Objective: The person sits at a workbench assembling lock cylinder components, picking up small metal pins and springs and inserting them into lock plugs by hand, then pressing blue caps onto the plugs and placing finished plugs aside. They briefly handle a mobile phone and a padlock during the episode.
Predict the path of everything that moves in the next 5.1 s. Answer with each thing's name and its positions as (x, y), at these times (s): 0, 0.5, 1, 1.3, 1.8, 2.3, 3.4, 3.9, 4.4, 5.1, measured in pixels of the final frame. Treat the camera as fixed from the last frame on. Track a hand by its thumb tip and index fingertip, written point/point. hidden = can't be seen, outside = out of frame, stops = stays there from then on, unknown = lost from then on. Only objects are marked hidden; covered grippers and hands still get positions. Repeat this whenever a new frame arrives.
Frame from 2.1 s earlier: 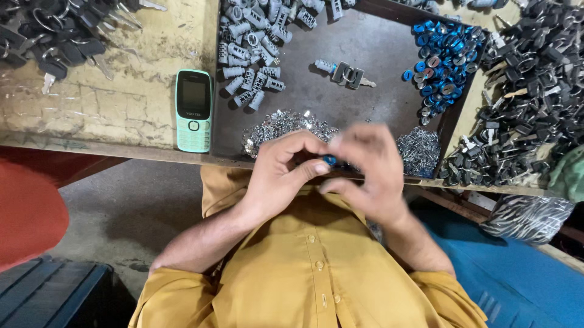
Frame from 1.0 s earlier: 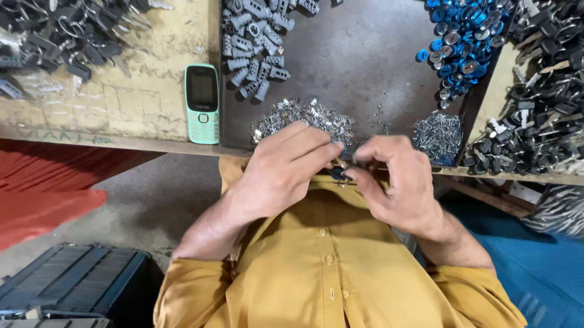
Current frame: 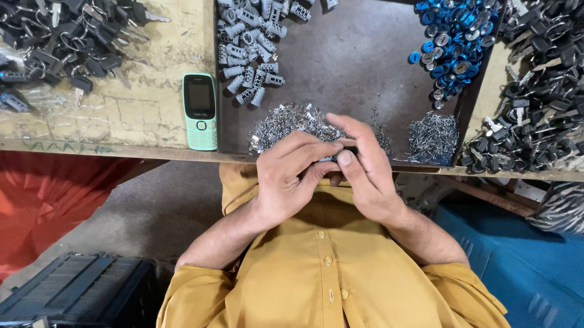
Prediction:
grey lock plug with blue cap: (330, 162) (332, 169) (344, 175) (328, 165) (330, 158) hidden hidden hidden hidden hidden
black-headed key bunch with attached plug: (348, 150) (372, 164) (375, 177) (365, 167) (350, 159) hidden hidden hidden hidden hidden
left hand: (333, 161)/(335, 146) (322, 164)/(337, 159) (334, 173)/(347, 173) (328, 164)/(332, 158) (333, 161)/(335, 145) (294, 144)/(291, 127) (318, 182)/(317, 180) (319, 168)/(315, 170) stops
right hand: (344, 153)/(337, 120) (336, 175)/(338, 154) (323, 191)/(355, 163) (358, 169)/(350, 143) (338, 173)/(335, 128) (396, 101)/(421, 56) (321, 184)/(329, 178) (387, 107)/(393, 100) (412, 95)/(418, 90) (411, 92)/(413, 89)

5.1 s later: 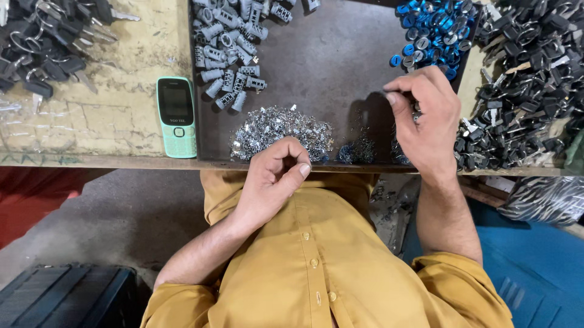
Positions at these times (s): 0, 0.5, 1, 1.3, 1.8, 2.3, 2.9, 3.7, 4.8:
left hand: (305, 169)/(301, 171) (304, 169)/(300, 171) (317, 171)/(311, 173) (316, 169)/(312, 170) (323, 167)/(317, 169) (335, 164)/(330, 166) (338, 164)/(335, 168) (322, 165)/(319, 167) (352, 160)/(352, 166)
right hand: (392, 93)/(394, 90) (387, 106)/(391, 98) (382, 101)/(386, 96) (388, 90)/(393, 87) (365, 125)/(369, 123) (341, 162)/(352, 159) (352, 163)/(353, 156) (421, 150)/(429, 145) (361, 164)/(372, 163)

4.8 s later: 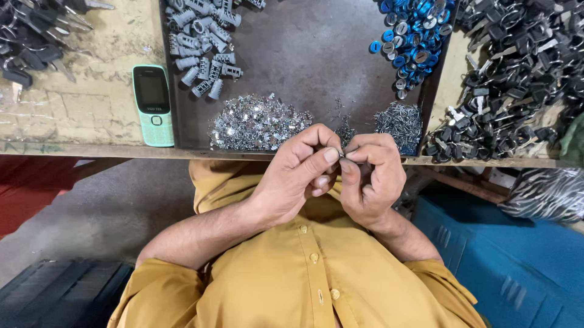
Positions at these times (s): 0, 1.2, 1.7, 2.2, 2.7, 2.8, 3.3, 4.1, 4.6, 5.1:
grey slotted lock plug: hidden hidden (276, 25) (311, 144) (309, 154) (308, 157) (309, 152) hidden hidden hidden
round blue cap: (375, 46) (375, 46) (375, 46) (375, 46) (375, 46) (375, 46) (375, 46) (378, 47) (357, 85) (354, 74)
left hand: (333, 150)/(334, 156) (309, 145)/(305, 150) (284, 142)/(282, 146) (299, 149)/(296, 151) (303, 158)/(292, 157) (303, 163)/(288, 161) (303, 154)/(292, 156) (284, 154)/(284, 148) (288, 150)/(284, 144) (288, 155)/(286, 151)
right hand: (344, 154)/(355, 153) (341, 106)/(342, 99) (296, 41)/(289, 20) (317, 144)/(315, 132) (322, 149)/(308, 135) (323, 151)/(307, 139) (318, 152)/(309, 137) (384, 58)/(383, 44) (378, 89)/(378, 82) (361, 80)/(359, 71)

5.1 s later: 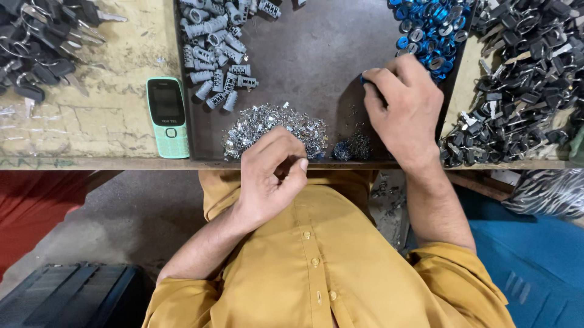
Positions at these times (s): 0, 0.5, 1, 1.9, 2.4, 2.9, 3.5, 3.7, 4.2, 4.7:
grey slotted lock plug: hidden (320, 165) (324, 162) (331, 157) (340, 165) (351, 98) (324, 58) stops
round blue cap: (365, 79) (335, 160) (333, 159) (330, 156) (341, 165) (361, 101) (334, 60) stops
black-headed keys on a ring: hidden hidden hidden (567, 124) (367, 170) (382, 104) (352, 64) stops
left hand: (301, 163)/(299, 158) (323, 175)/(318, 169) (326, 179)/(329, 160) (318, 159)/(327, 150) (327, 163)/(342, 150) (309, 150)/(291, 121) (191, 159)/(188, 131) (191, 161)/(188, 133) (285, 162)/(281, 148) (312, 197)/(310, 192)
right hand: (371, 85)/(370, 76) (342, 168)/(341, 152) (313, 185)/(325, 164) (546, 125)/(529, 118) (360, 174)/(367, 165) (371, 102)/(370, 97) (347, 102)/(347, 85) (298, 146)/(290, 131) (316, 138)/(311, 123) (310, 196)/(319, 189)

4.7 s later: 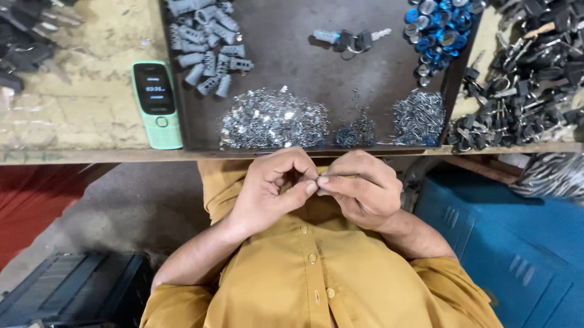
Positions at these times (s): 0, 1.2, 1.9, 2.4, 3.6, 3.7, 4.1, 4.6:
left hand: (314, 186)/(311, 181) (324, 157)/(316, 160) (340, 159)/(341, 159) (341, 158)/(335, 161) (346, 160)/(342, 163) (345, 152)/(340, 158) (344, 149)/(343, 155) (346, 155)/(343, 159)
right hand: (312, 186)/(321, 178) (372, 93)/(377, 86) (352, 152)/(362, 149) (354, 157)/(357, 148) (373, 154)/(382, 152) (359, 161)/(367, 157) (355, 154)/(363, 149) (345, 159)/(362, 156)

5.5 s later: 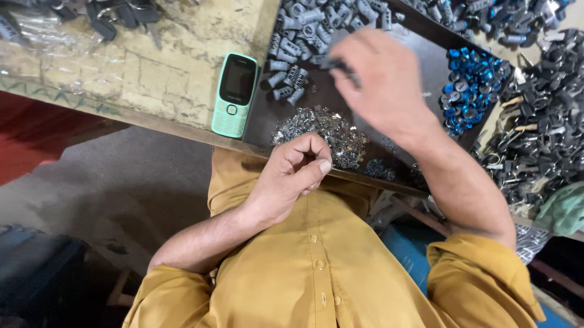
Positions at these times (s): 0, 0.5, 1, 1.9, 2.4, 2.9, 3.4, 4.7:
grey slotted lock plug: (334, 63) (357, 168) (357, 175) (353, 179) (351, 181) (350, 170) hidden (351, 173)
left hand: (330, 165)/(322, 167) (344, 166)/(340, 168) (347, 174)/(340, 173) (344, 178)/(337, 172) (344, 177)/(331, 174) (345, 177)/(346, 172) (335, 174)/(336, 170) (356, 182)/(366, 158)
right hand: (332, 72)/(338, 60) (355, 164)/(361, 154) (363, 168)/(358, 157) (359, 172)/(356, 163) (360, 176)/(357, 164) (341, 186)/(358, 166) (453, 111)/(457, 104) (345, 181)/(359, 167)

